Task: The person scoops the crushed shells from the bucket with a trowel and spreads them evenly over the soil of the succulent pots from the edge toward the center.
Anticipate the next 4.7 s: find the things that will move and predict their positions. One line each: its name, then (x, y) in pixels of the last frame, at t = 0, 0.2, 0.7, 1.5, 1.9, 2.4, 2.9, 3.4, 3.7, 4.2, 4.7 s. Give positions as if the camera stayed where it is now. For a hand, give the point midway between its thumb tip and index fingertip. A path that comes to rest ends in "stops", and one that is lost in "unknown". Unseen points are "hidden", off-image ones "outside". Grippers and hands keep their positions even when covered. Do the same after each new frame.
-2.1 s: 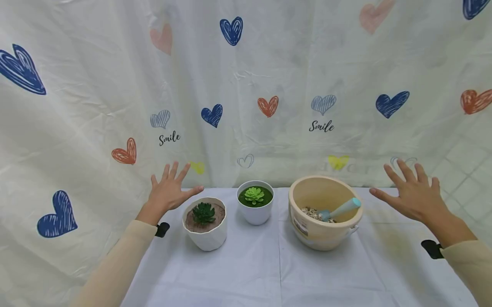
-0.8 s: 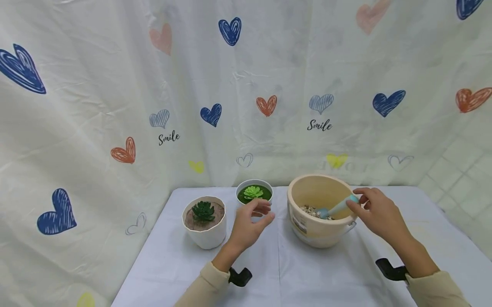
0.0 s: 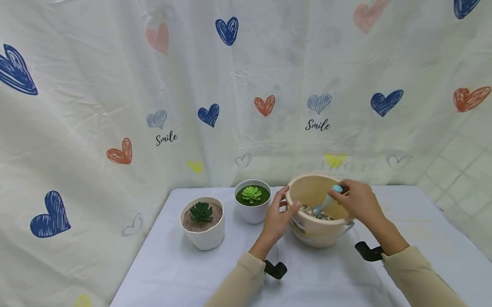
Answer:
light blue trowel: (326, 202) (324, 202) (325, 201) (325, 200) (324, 201) (325, 200) (326, 199) (334, 197) (334, 195) stops
right hand: (339, 193) (333, 194) (334, 194) (334, 191) (334, 189) (338, 186) (343, 183) (356, 183) (360, 183) (363, 183) (365, 183)

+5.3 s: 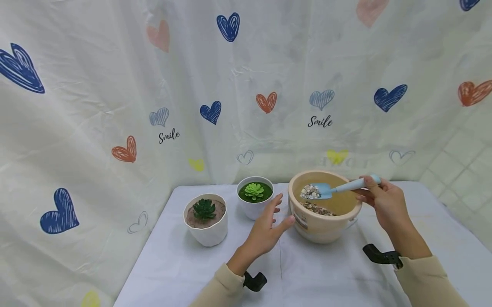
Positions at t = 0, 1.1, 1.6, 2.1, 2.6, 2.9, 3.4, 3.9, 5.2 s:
light blue trowel: (340, 188) (296, 183) (278, 188) (261, 189) (251, 191) (248, 192) stops
left hand: (294, 204) (204, 199) (199, 206) (205, 212) stops
right hand: (371, 178) (324, 169) (301, 174) (284, 174) (273, 175) (268, 177) (266, 179) (268, 182) (268, 184)

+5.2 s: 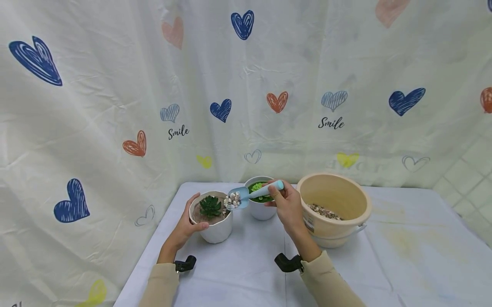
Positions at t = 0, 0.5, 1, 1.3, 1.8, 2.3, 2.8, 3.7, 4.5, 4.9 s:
right hand: (275, 185) (272, 183) (270, 182) (273, 182) (272, 181) (271, 181) (269, 182) stops

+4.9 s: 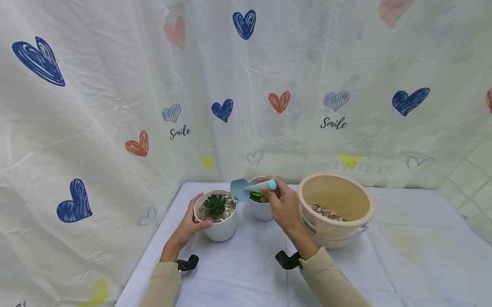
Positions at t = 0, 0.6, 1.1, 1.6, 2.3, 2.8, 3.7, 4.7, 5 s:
light blue trowel: (253, 188) (251, 189) (247, 192) (253, 189) (280, 183) (332, 179) (339, 194) (330, 200) (330, 200)
left hand: (213, 208) (210, 208) (208, 207) (206, 206) (205, 202) (206, 197) (293, 203) (313, 197) (313, 198)
right hand: (267, 184) (264, 187) (261, 190) (268, 187) (302, 179) (361, 176) (352, 183) (341, 187) (340, 188)

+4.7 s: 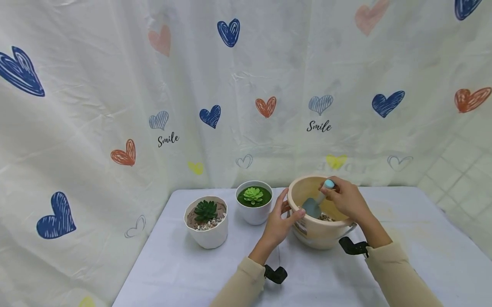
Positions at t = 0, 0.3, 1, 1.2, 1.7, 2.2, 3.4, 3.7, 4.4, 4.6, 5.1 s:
light blue trowel: (318, 200) (319, 201) (319, 201) (320, 201) (321, 201) (322, 197) (335, 192) (335, 192) (338, 188) (336, 184) (308, 179)
left hand: (302, 199) (302, 199) (302, 199) (302, 199) (302, 199) (302, 200) (302, 199) (302, 200) (292, 211) (278, 209) (216, 200)
right hand: (328, 188) (327, 188) (329, 188) (330, 187) (333, 184) (340, 178) (364, 179) (365, 179) (372, 177) (370, 173) (340, 166)

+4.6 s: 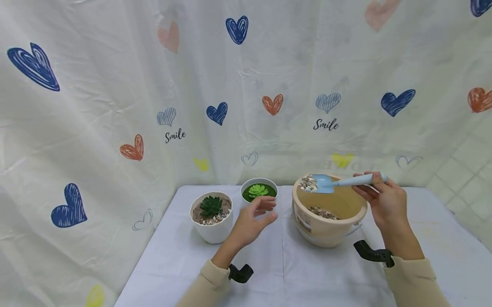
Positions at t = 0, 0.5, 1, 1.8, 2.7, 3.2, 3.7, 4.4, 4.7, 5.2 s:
light blue trowel: (342, 182) (314, 177) (284, 182) (259, 190) (253, 193) (253, 193) (253, 192) (254, 191) (256, 190) (259, 188)
left hand: (283, 206) (221, 196) (208, 204) (210, 210) (211, 210) (211, 209) (210, 208) stops
right hand: (377, 172) (347, 165) (313, 167) (282, 175) (273, 177) (272, 178) (271, 177) (273, 177) (278, 176) (280, 175)

